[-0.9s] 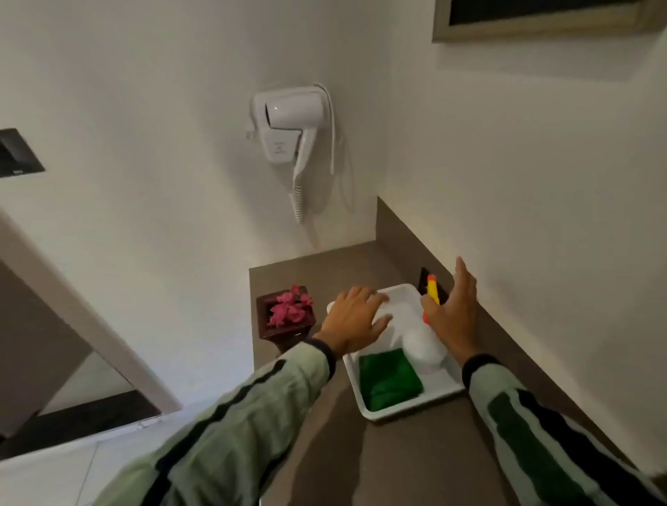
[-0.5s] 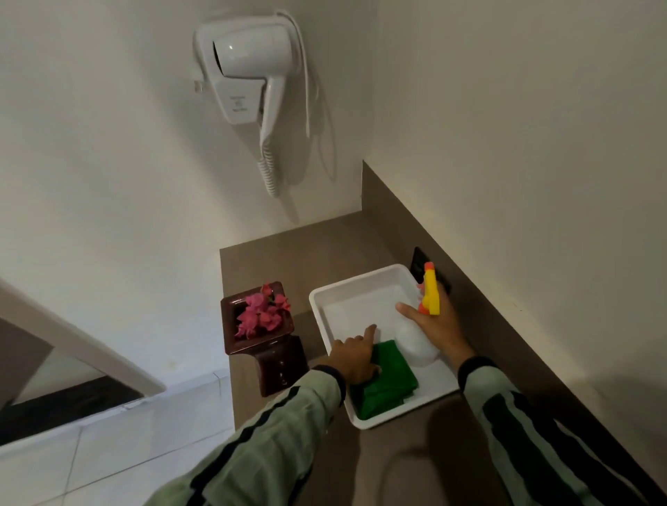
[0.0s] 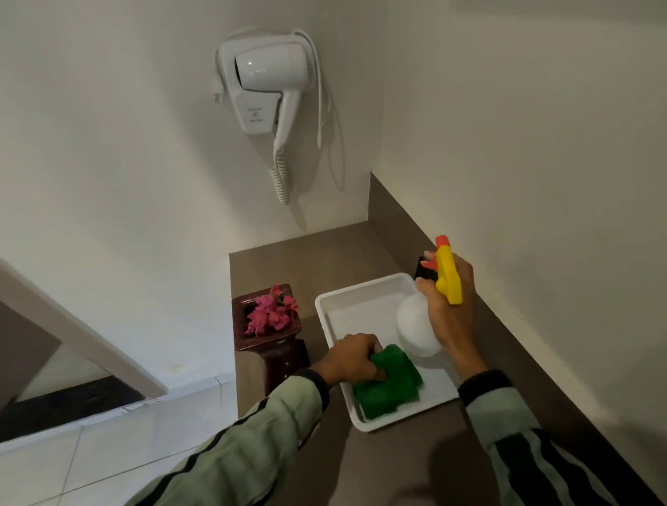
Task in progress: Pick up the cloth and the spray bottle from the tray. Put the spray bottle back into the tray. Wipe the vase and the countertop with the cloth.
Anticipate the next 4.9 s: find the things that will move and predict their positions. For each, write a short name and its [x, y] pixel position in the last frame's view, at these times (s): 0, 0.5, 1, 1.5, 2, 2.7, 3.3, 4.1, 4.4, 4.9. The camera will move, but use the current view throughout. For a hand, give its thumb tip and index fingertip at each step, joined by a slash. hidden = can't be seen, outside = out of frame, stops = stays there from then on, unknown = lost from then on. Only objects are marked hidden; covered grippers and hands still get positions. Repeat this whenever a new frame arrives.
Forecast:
green cloth: [388, 383] [281, 460] [237, 473] [266, 456] [285, 471] [302, 359] [275, 382] [277, 351] [256, 392] [293, 362]
white spray bottle with yellow nozzle: [428, 308] [379, 449] [373, 505] [406, 340] [420, 328] stops
left hand: [384, 377]/[377, 356] [273, 462]/[271, 430] [228, 466]/[220, 446] [266, 438]/[255, 426] [270, 462]/[276, 441] [268, 338]/[251, 276] [268, 341]/[256, 278] stops
right hand: [420, 277]/[433, 244] [350, 387]/[357, 397] [319, 423]/[339, 450] [394, 312]/[411, 297] [322, 445]/[356, 352] [287, 370]/[325, 346] [242, 402]/[284, 367] [247, 365]/[296, 346] [242, 406]/[269, 366] [271, 376]/[312, 350]

